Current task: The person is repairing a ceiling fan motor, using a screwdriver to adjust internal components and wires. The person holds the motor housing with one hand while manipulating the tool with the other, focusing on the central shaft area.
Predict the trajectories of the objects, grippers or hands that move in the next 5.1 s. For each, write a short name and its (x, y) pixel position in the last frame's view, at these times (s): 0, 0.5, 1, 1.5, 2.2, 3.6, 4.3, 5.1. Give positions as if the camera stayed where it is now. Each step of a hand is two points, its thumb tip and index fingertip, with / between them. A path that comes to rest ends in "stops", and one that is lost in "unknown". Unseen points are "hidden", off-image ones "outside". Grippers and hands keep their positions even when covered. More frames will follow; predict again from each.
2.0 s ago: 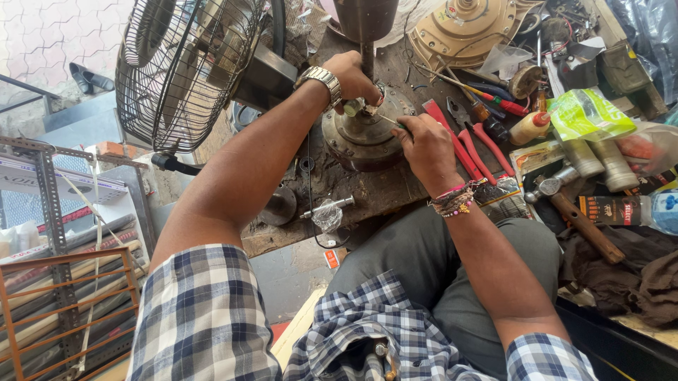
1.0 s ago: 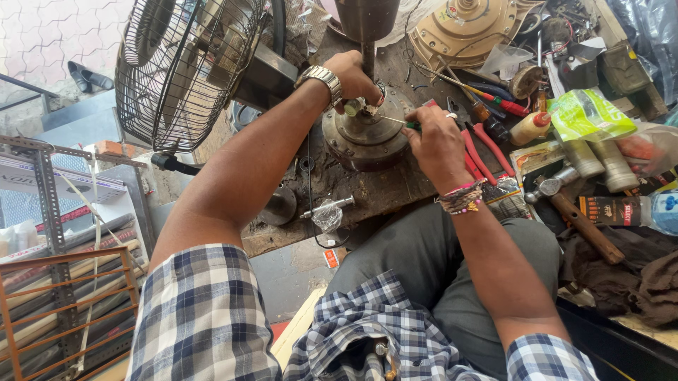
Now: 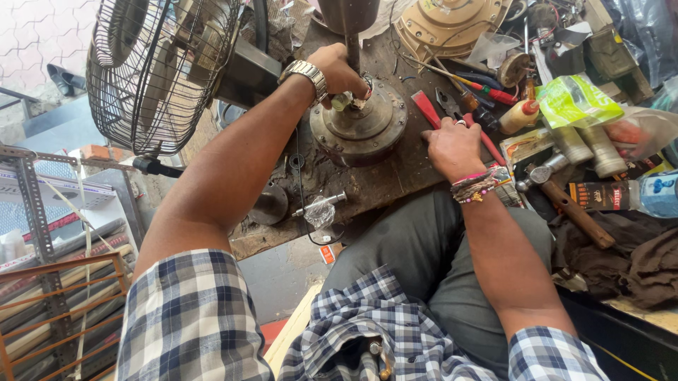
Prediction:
small green-handled screwdriver: (445, 126) (449, 122) (444, 126) (439, 139) (429, 145) (389, 112) (378, 108) (379, 107)
right hand: (437, 144)/(426, 140) (437, 129)/(438, 121) (435, 124)/(437, 122) (441, 146)/(440, 139) (430, 154)/(427, 143) (373, 110)/(390, 105) (365, 109)/(382, 98) (363, 107)/(381, 105)

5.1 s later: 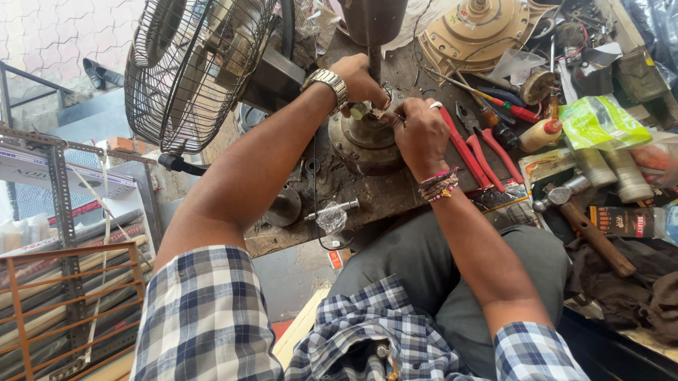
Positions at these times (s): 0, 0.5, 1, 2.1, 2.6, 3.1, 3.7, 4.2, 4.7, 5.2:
small green-handled screwdriver: (399, 117) (392, 124) (399, 115) (400, 115) (399, 116) (398, 117) (398, 116) (398, 117) (424, 119) (410, 132)
right hand: (384, 116)/(402, 116) (392, 123)/(389, 112) (387, 112)/(401, 108) (388, 115)/(399, 114) (384, 117)/(390, 110) (382, 119)/(388, 110) (385, 119)/(391, 110) (385, 120)/(392, 111) (427, 121)/(419, 101) (407, 139)/(407, 128)

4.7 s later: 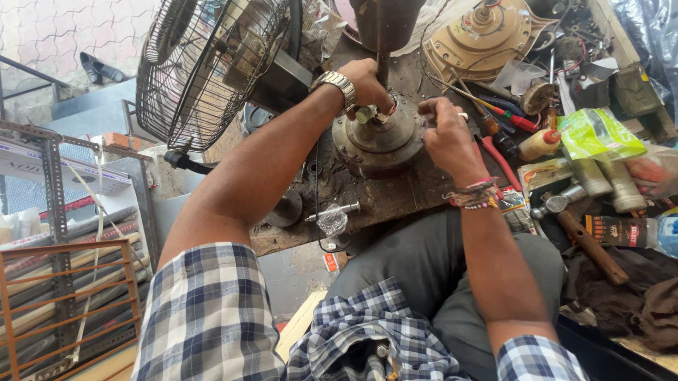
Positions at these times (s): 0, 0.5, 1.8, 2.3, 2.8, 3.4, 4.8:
small green-handled screwdriver: (429, 124) (415, 135) (411, 131) (411, 133) (402, 130) (402, 126) (405, 120)
right hand: (431, 125)/(425, 105) (412, 143)/(412, 132) (405, 138)/(409, 126) (406, 137)/(409, 128) (388, 131)/(390, 122) (392, 129)/(392, 120) (389, 122)/(394, 111)

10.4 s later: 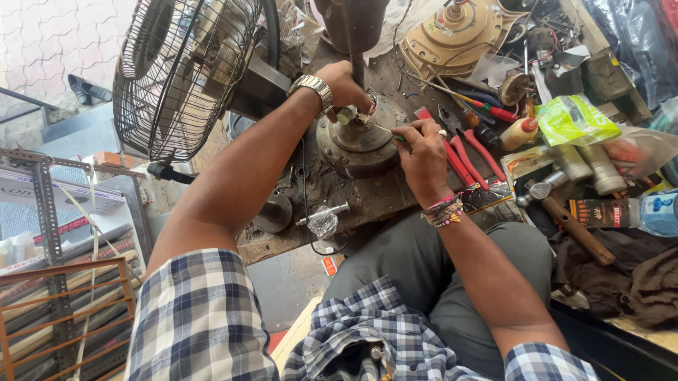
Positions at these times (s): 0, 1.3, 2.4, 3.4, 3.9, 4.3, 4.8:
small green-handled screwdriver: (395, 134) (393, 134) (385, 133) (438, 145) (434, 151) (438, 145) (428, 129)
right hand: (395, 141)/(395, 130) (391, 141)/(391, 127) (384, 140)/(386, 129) (440, 149)/(437, 142) (440, 151)/(434, 148) (436, 149)/(436, 141) (428, 132)/(425, 125)

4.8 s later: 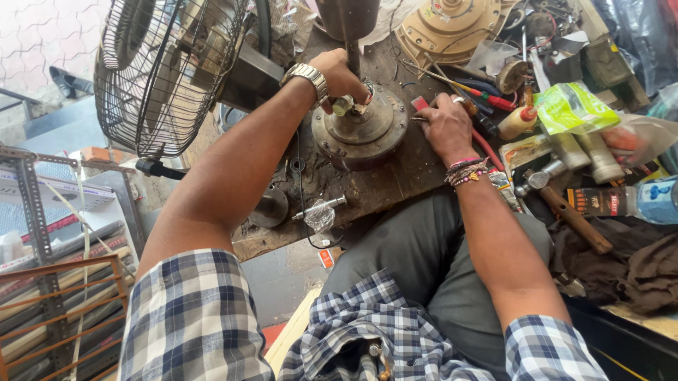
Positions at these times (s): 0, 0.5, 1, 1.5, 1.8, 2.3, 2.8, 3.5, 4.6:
ceiling fan motor with downrod: (359, 124) (359, 124) (354, 125) (353, 126) (352, 126) (351, 125) (351, 125) (354, 126) (378, 128)
small green-handled screwdriver: (423, 119) (419, 115) (386, 115) (377, 119) (378, 116) (378, 112) (379, 110) (380, 110) hidden
left hand: (369, 101)/(348, 75) (368, 100)/(347, 74) (364, 102)/(344, 74) (363, 102)/(343, 77) (363, 102)/(342, 77) (362, 101)/(340, 74) (361, 102)/(339, 76) (365, 102)/(345, 89) (365, 76)/(370, 89)
right hand: (422, 122)/(420, 114) (420, 109)/(419, 104) (372, 115)/(376, 110) (364, 116)/(368, 110) (364, 115)/(370, 108) (363, 111)/(381, 109) (363, 113)/(379, 109) (364, 113)/(383, 88) (379, 101)/(406, 80)

